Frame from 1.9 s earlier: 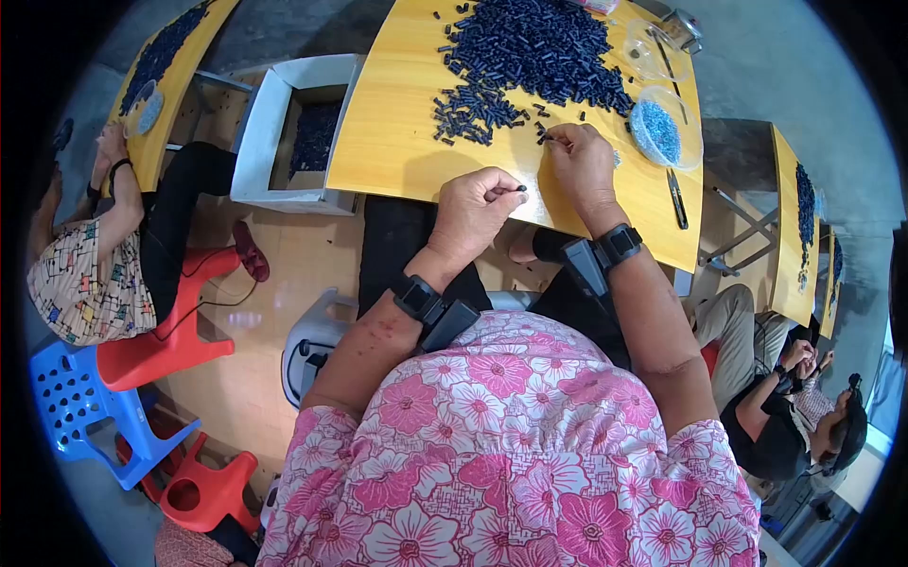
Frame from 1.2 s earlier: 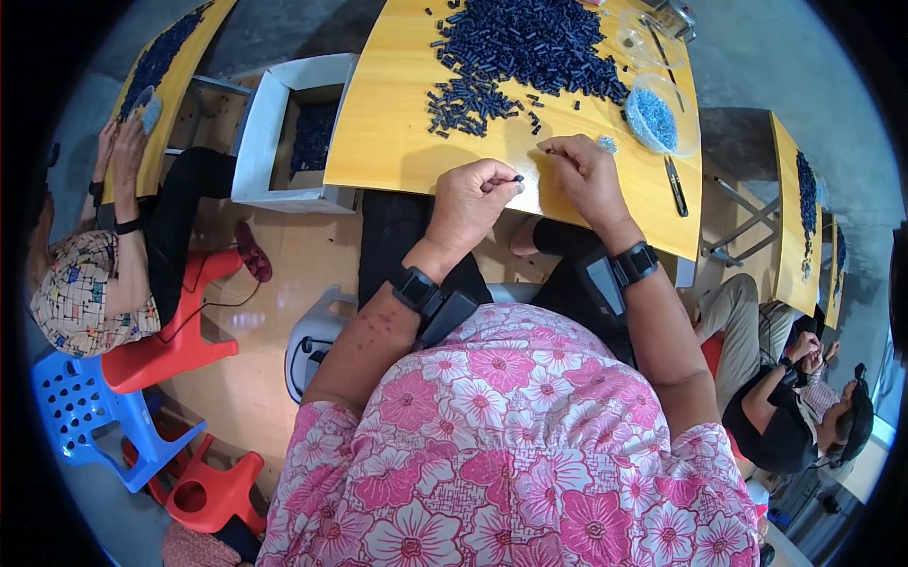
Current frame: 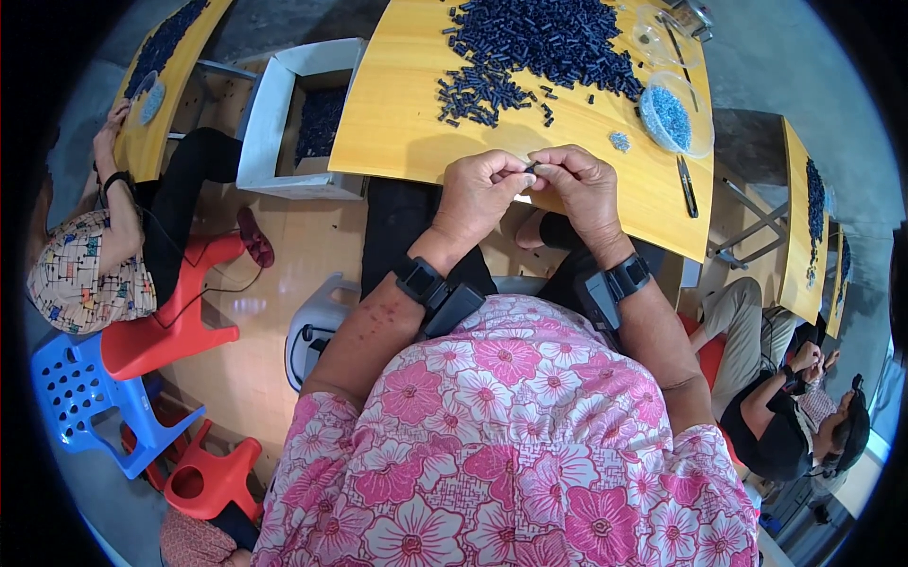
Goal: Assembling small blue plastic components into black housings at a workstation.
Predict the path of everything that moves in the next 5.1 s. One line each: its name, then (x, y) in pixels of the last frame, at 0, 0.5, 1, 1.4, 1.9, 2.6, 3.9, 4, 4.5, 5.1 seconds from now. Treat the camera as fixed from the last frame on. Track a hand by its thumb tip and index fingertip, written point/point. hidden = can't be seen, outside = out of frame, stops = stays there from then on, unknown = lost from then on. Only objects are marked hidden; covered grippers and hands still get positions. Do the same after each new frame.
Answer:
black plastic housing: (590, 99) (590, 99) (590, 99) (590, 99) (590, 99) (590, 99) (590, 99) (590, 99) (579, 94) (565, 88)
left hand: (525, 178)/(527, 176) (521, 178)/(525, 176) (523, 175)/(523, 166) (530, 180)/(531, 170) (554, 188)/(546, 156) (541, 180)/(543, 172) (531, 190)/(542, 174) (531, 190)/(544, 175) (531, 197)/(544, 179) (531, 198)/(545, 180)
right hand: (541, 169)/(533, 161) (533, 197)/(527, 166) (546, 166)/(524, 177) (547, 169)/(525, 185) (540, 182)/(533, 169) (534, 189)/(528, 177) (656, 200)/(653, 178) (618, 164)/(615, 138) (562, 113)/(558, 98) (572, 98)/(567, 87)

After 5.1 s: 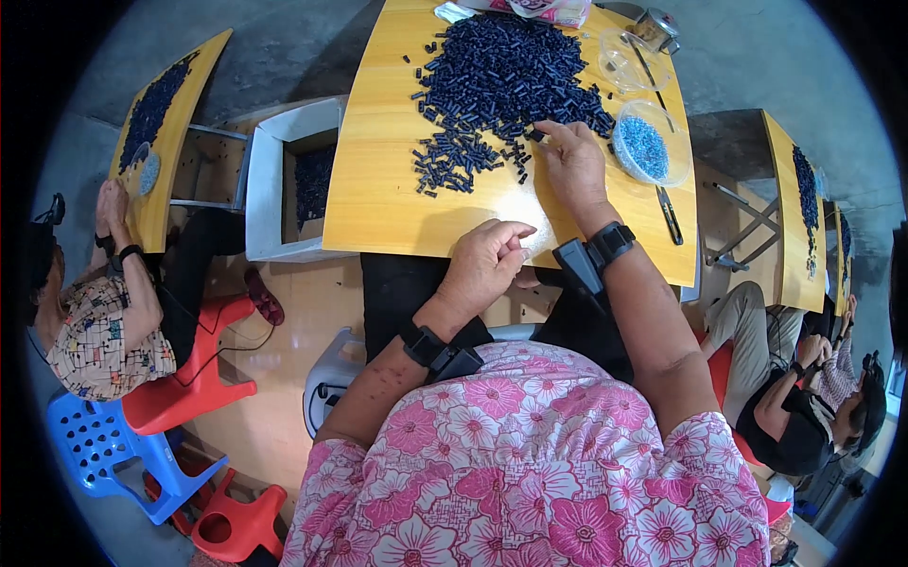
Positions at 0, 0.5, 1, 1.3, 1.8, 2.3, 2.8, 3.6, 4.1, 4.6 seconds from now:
black plastic housing: (536, 136) (534, 153) (534, 149) (540, 153) (539, 206) (528, 230) stops
left hand: (516, 252)/(527, 232) (515, 251)/(528, 232) (517, 251)/(528, 231) (516, 250)/(527, 230) (518, 234)/(521, 223) (519, 230)/(520, 232) (519, 238)/(521, 237) stops
right hand: (545, 144)/(540, 134) (545, 161)/(541, 151) (542, 153)/(540, 146) (545, 159)/(548, 160) (544, 219)/(538, 211) (536, 257)/(531, 227) (531, 236)/(524, 229) (607, 199)/(606, 195) stops

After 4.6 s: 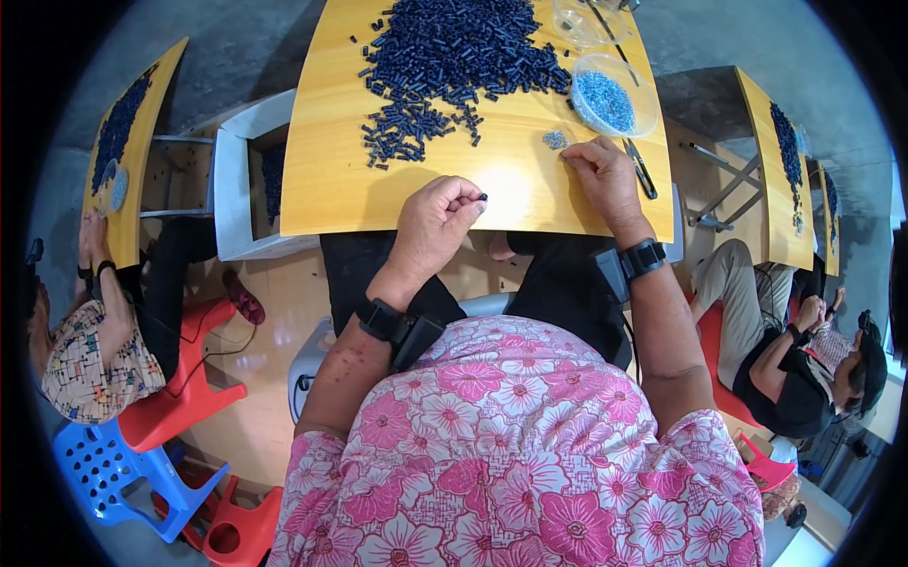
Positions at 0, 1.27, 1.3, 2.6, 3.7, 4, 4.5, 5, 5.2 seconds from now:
black plastic housing: (474, 142) (474, 142) (474, 142) (474, 142) (474, 142) (474, 142) (488, 149) (508, 159) (505, 165)
right hand: (572, 160)/(569, 154) (533, 176)/(528, 173) (521, 177)/(516, 174) (500, 205)/(488, 186) (493, 201)/(486, 192) (505, 164)/(493, 151) (496, 155)/(493, 148) (511, 172)/(503, 160) (510, 180)/(502, 167)

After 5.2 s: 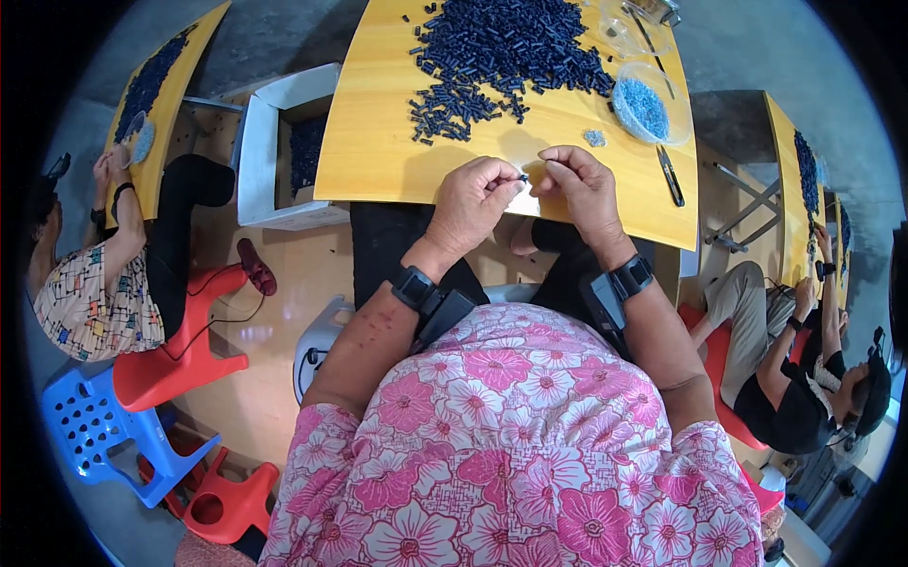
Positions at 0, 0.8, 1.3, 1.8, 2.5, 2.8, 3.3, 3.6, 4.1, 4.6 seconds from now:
black plastic housing: (545, 155) (531, 174) (531, 173) (531, 172) (531, 174) (531, 177) (530, 178) (530, 182) stops
right hand: (548, 171)/(541, 158) (536, 170)/(527, 165) (539, 171)/(527, 164) (538, 168)/(528, 163) (541, 173)/(535, 171) (539, 175)/(533, 173) (541, 176)/(533, 174) (539, 175)/(538, 178) (528, 175)/(522, 178) (532, 179)/(514, 210)

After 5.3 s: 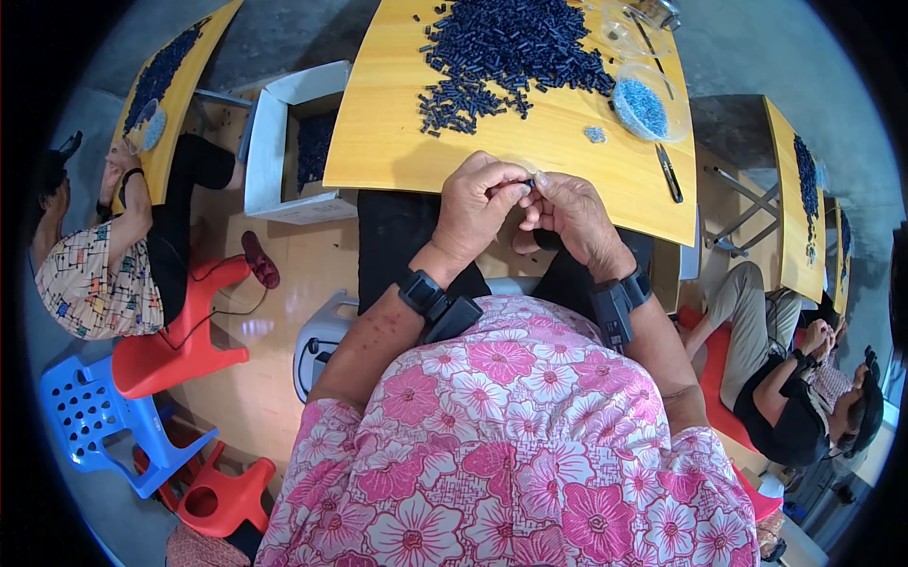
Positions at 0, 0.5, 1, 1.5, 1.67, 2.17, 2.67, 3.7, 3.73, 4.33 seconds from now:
left hand: (519, 189)/(523, 180) (526, 188)/(527, 168) (544, 193)/(535, 172) (538, 193)/(534, 172) (539, 190)/(539, 170) (539, 188)/(539, 171) (522, 187)/(529, 161) (526, 195)/(536, 175) stops
right hand: (539, 178)/(525, 201) (535, 178)/(525, 187) (530, 191)/(525, 178) (530, 185)/(524, 181) (534, 180)/(528, 175) (530, 185)/(526, 178) (726, 230)/(724, 217) (567, 153)/(565, 138) (562, 148)/(560, 132) (540, 110)/(533, 96)

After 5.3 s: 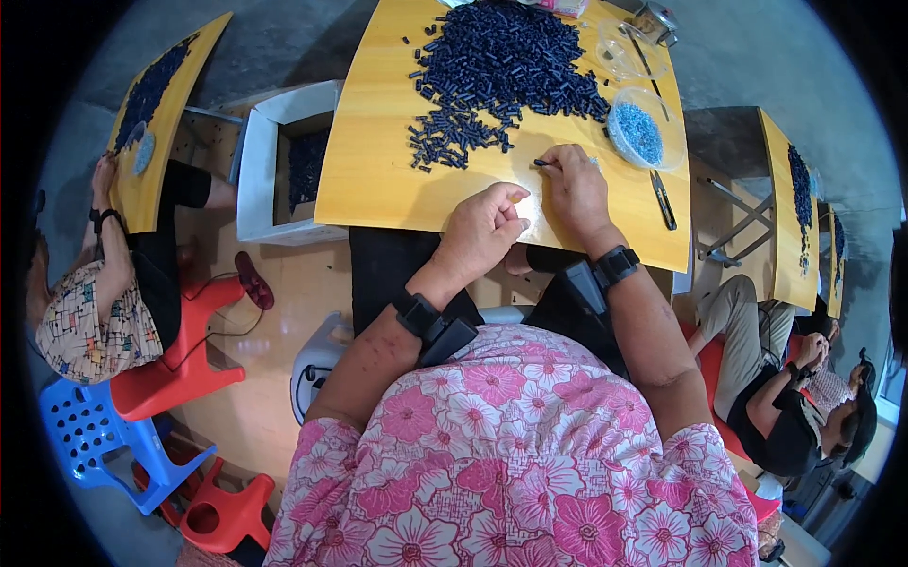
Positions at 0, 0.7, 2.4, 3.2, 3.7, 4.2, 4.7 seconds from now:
black plastic housing: (541, 163) (520, 203) (518, 208) (520, 208) stops
right hand: (548, 172)/(545, 164) (524, 210)/(524, 200) (601, 182)/(604, 175) (602, 175)/(602, 174) (596, 181)/(595, 180) (537, 208)/(532, 207) (535, 211)/(532, 209)

